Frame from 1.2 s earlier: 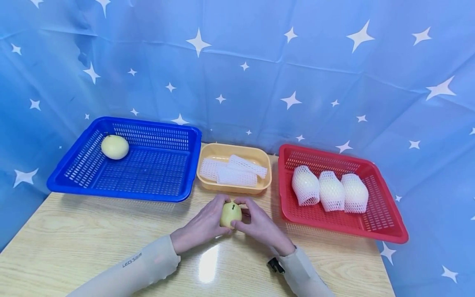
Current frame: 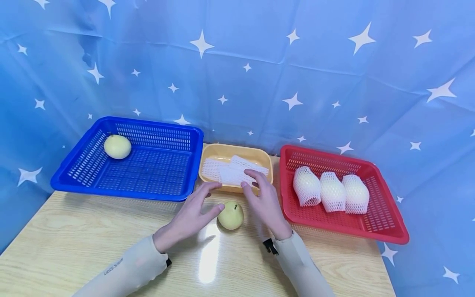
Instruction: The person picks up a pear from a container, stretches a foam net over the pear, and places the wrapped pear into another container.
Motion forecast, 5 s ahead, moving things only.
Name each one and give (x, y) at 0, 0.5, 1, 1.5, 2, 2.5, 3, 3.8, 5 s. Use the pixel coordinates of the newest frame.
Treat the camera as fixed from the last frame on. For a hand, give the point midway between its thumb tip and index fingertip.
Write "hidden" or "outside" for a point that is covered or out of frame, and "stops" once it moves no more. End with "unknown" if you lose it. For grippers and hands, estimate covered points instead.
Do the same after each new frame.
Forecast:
white foam net: (249, 165) (249, 165) (244, 164) (244, 158) (241, 162) (242, 167) (243, 175) (245, 197) (233, 218)
left hand: (228, 196) (229, 193) (227, 193) (226, 192) (226, 189) (226, 183) (233, 179) (234, 186) (239, 197)
right hand: (249, 177) (252, 164) (256, 164) (259, 161) (259, 167) (261, 175) (261, 184) (263, 194) (243, 196)

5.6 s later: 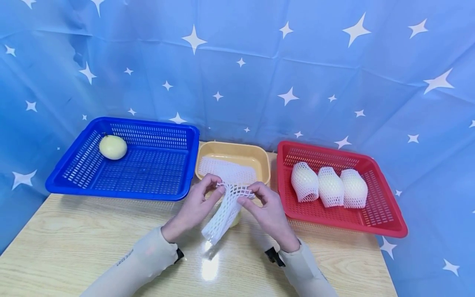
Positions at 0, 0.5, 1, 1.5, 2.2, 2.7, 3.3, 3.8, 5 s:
left hand: (230, 188) (226, 185) (225, 187) (224, 193) (222, 196) (221, 199) (220, 201) stops
right hand: (247, 197) (248, 196) (249, 198) (248, 202) (247, 206) stops

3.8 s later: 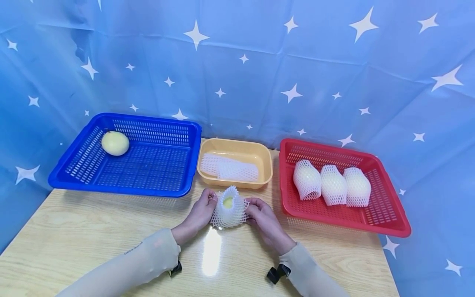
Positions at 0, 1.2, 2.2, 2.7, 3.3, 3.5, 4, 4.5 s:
yellow pear: (229, 210) (229, 210) (229, 210) (229, 210) (231, 209) (231, 209) (231, 208) (231, 200)
white foam net: (229, 210) (230, 211) (229, 210) (230, 210) (231, 208) (232, 208) (231, 207) (231, 200)
left hand: (221, 198) (222, 201) (223, 201) (236, 206) (236, 209) (237, 210) (237, 207) (235, 199)
right hand: (250, 207) (252, 204) (253, 207) (243, 210) (239, 211) (239, 212) (240, 212) (246, 204)

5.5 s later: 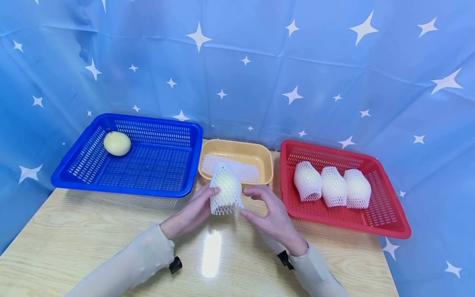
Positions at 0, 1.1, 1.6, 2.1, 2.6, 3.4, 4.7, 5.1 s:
yellow pear: (226, 188) (228, 185) (233, 185) (242, 189) (244, 186) (244, 186) (310, 181) (313, 186)
white foam net: (226, 190) (228, 186) (233, 187) (241, 190) (243, 188) (244, 188) (309, 182) (312, 189)
left hand: (227, 185) (229, 181) (235, 182) (241, 196) (237, 195) (242, 207) (282, 221) (290, 228)
right hand: (248, 202) (244, 210) (253, 183) (252, 181) (254, 179) (253, 179) (323, 172) (322, 178)

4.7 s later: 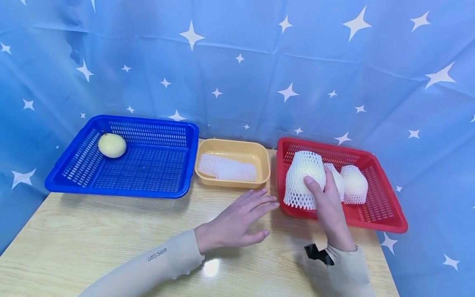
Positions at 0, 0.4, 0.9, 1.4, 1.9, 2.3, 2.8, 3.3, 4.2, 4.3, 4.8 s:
yellow pear: (307, 178) (310, 183) (308, 186) (298, 189) (299, 194) stops
white foam net: (305, 180) (309, 186) (307, 188) (298, 189) (298, 194) stops
left hand: (280, 219) (288, 226) (289, 228) unknown
right hand: (319, 169) (319, 175) (315, 179) (303, 188) (305, 192) (306, 194) (301, 184) (276, 181) (204, 200) (198, 201) (184, 204)

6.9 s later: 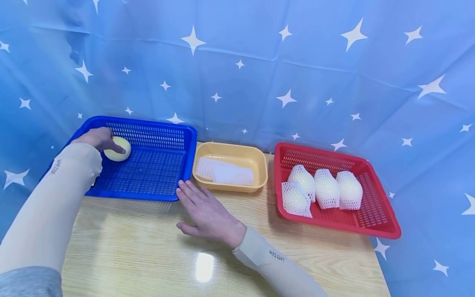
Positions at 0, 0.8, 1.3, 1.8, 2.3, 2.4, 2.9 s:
yellow pear: (112, 147) (121, 147) (130, 132) (142, 130) (169, 145) (175, 150) (206, 180)
right hand: (182, 208) (182, 207) (182, 207) (190, 200) (224, 182) (230, 180) (239, 185)

